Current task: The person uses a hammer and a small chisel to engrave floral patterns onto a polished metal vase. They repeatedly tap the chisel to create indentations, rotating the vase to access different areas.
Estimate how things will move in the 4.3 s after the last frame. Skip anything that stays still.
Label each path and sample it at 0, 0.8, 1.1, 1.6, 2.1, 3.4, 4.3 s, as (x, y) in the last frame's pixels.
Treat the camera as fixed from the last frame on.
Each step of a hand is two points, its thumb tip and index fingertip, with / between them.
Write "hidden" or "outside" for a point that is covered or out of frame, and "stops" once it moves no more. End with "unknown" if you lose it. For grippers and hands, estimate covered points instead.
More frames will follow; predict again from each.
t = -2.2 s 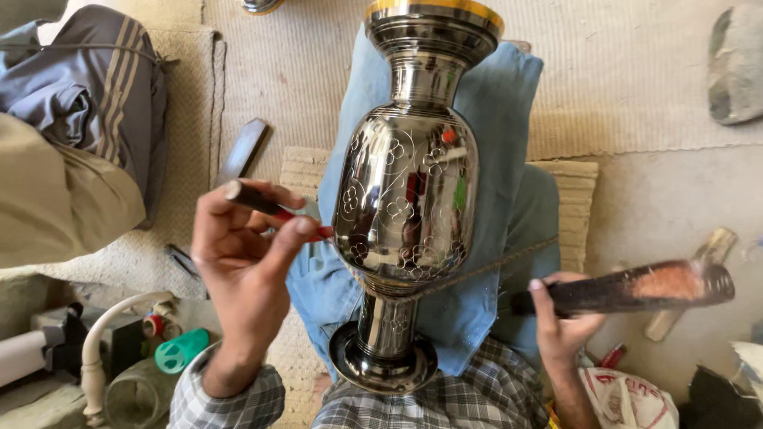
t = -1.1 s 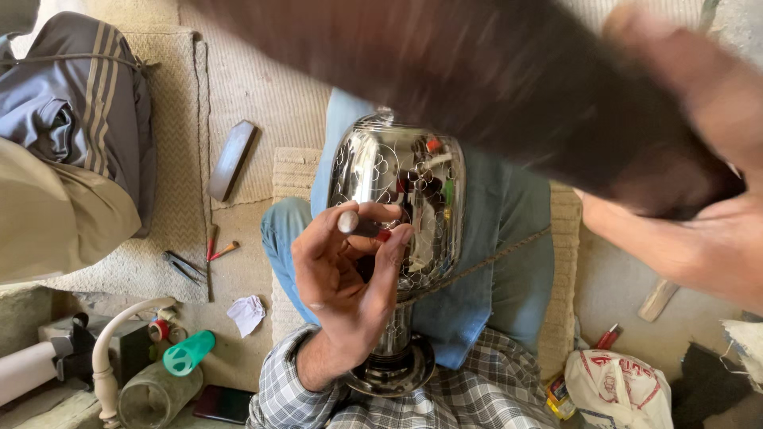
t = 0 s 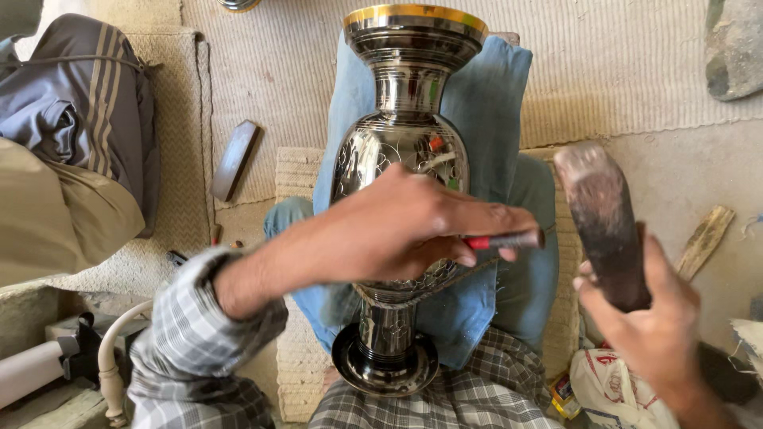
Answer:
small chisel with red band: (498, 241) (492, 243) (476, 214) (394, 214) (381, 234) (427, 187) (498, 256)
dark wooden mallet: (604, 229) (638, 263) (639, 193) (538, 155) (508, 161) (726, 228) (688, 371)
left hand: (471, 251)/(522, 225) (462, 252)/(520, 233) (441, 229)/(485, 189) (411, 229)/(387, 186) (410, 244)/(367, 230) (436, 223)/(440, 153) (460, 271)/(532, 248)
right hand: (584, 286)/(641, 222) (583, 303)/(660, 261) (607, 265)/(654, 205) (677, 176)/(587, 126) (692, 184)/(571, 150) (642, 321)/(646, 263) (618, 347)/(659, 352)

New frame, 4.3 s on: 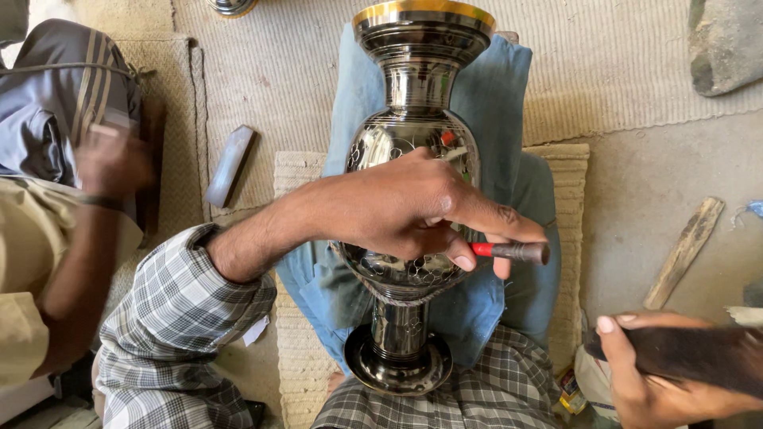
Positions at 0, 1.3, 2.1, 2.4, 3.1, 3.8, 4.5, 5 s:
small chisel with red band: (505, 250) (420, 205) (512, 233) (518, 250) (519, 290) (515, 262) (452, 200) (404, 214)
dark wooden mallet: (691, 357) (574, 172) (688, 276) (633, 285) (654, 350) (679, 281) (589, 154) (532, 170)
left hand: (468, 267)/(540, 240) (427, 227)/(423, 174) (487, 258)/(550, 215) (487, 267)/(557, 233) (477, 289)/(562, 299) (471, 268)/(550, 250) (440, 229)/(462, 170) (413, 231)/(406, 172)
right hand: (622, 338)/(663, 340) (666, 207)/(633, 147) (607, 302)/(699, 279) (602, 309)/(694, 294) (575, 322)/(639, 320) (606, 303)/(667, 280) (637, 236)/(624, 129) (645, 195)/(588, 90)

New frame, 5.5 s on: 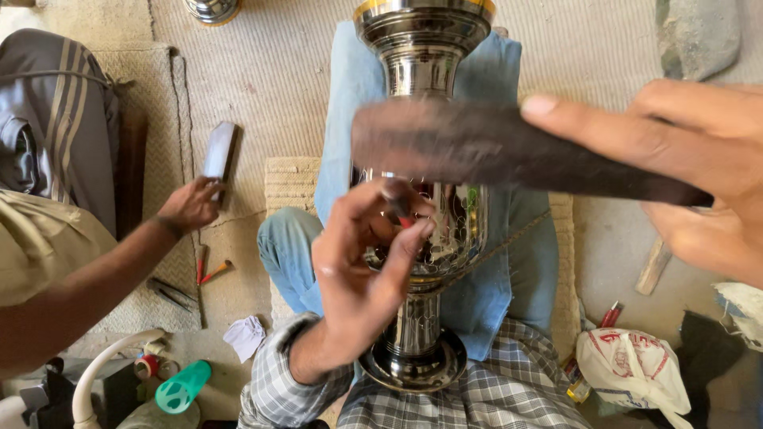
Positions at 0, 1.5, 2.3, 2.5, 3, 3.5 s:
small chisel with red band: (399, 206) (534, 255) (529, 255) (525, 236) (452, 207) (409, 220)
dark wooden mallet: (525, 149) (638, 270) (712, 276) (710, 236) (619, 159) (555, 107)
left hand: (421, 222)/(392, 178) (489, 265)/(576, 244) (483, 261)/(558, 236) (492, 248)/(549, 210) (450, 224)/(458, 178) (427, 228)/(405, 195)
right hand: (673, 182)/(568, 116) (599, 298)/(702, 269) (621, 279)/(652, 271) (633, 269)/(659, 253) (678, 206)/(675, 195) (642, 156)/(616, 125)

